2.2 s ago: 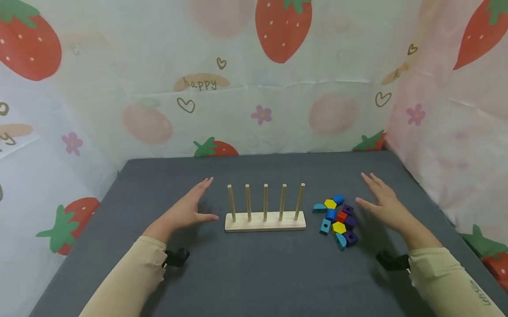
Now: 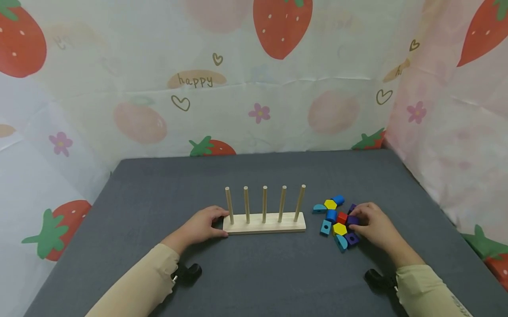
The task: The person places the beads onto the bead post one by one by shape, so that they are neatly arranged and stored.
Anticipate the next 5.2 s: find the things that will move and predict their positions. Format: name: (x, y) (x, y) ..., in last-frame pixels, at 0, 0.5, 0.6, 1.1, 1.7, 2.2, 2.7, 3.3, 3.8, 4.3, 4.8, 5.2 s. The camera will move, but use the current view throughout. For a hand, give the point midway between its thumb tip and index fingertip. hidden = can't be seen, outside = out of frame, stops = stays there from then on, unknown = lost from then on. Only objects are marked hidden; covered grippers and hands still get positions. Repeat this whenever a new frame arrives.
purple square bead: (353, 220) (354, 215) (354, 214) (349, 199) (330, 172) (298, 164) (267, 166) (233, 176) (226, 182) (227, 183) (227, 188) (227, 193)
right hand: (340, 217) (342, 211) (342, 210) (336, 197) (318, 174) (288, 166) (261, 168) (231, 178) (224, 182) (224, 184) (224, 189) (225, 193)

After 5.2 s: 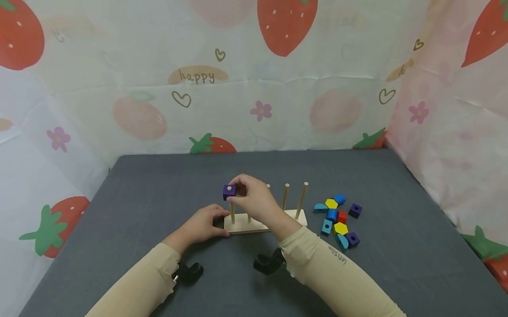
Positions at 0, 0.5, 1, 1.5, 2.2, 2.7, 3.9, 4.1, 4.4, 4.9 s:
purple square bead: (229, 191) (230, 194) (230, 200) (232, 211) (233, 220) stops
right hand: (227, 191) (230, 191) (230, 197) (232, 206) (234, 211) (237, 207) (273, 181) (297, 175) (329, 175) (342, 196)

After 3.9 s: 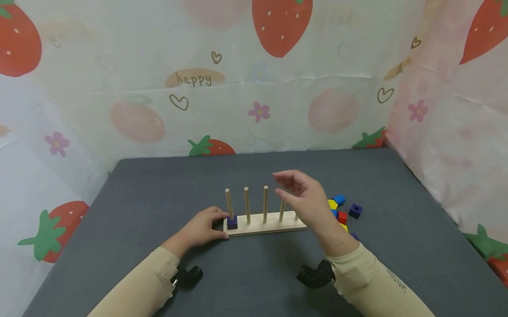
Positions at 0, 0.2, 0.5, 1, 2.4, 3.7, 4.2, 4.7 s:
purple square bead: (356, 210) (356, 210) (356, 210) (356, 210) (359, 179) (250, 172) (231, 180) (228, 182)
right hand: (271, 182) (295, 175) (327, 175) (342, 196) (347, 178) (247, 171) (229, 180) (226, 181)

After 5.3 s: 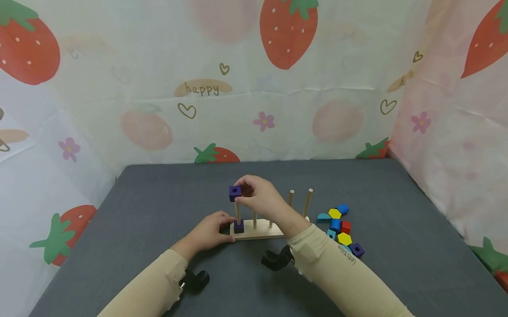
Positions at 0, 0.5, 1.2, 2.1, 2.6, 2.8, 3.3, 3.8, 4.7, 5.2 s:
purple square bead: (235, 193) (236, 198) (237, 208) (238, 220) stops
right hand: (233, 192) (234, 197) (237, 204) (240, 216) (241, 213) (246, 211) (270, 212) (312, 209) (347, 237) (344, 243)

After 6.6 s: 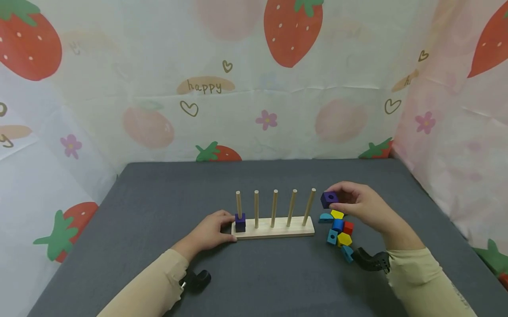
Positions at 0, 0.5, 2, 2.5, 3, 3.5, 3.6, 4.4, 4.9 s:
purple square bead: (329, 199) (289, 188) (238, 189) (238, 197) (238, 199) (239, 203) (239, 206) (239, 213) (240, 212)
right hand: (319, 198) (282, 188) (234, 189) (235, 195) (238, 195) (239, 200) (240, 202) (241, 209) (243, 206)

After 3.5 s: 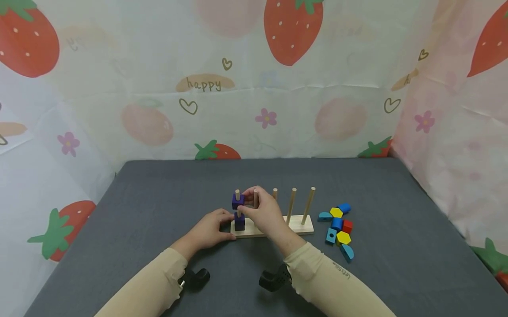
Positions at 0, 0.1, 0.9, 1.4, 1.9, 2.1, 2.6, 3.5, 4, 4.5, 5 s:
purple square bead: (238, 202) (238, 205) (239, 212) stops
right hand: (239, 198) (239, 201) (240, 208) (242, 205) (253, 205) (261, 209) (298, 208) (336, 227) (332, 233) (331, 234) (334, 230)

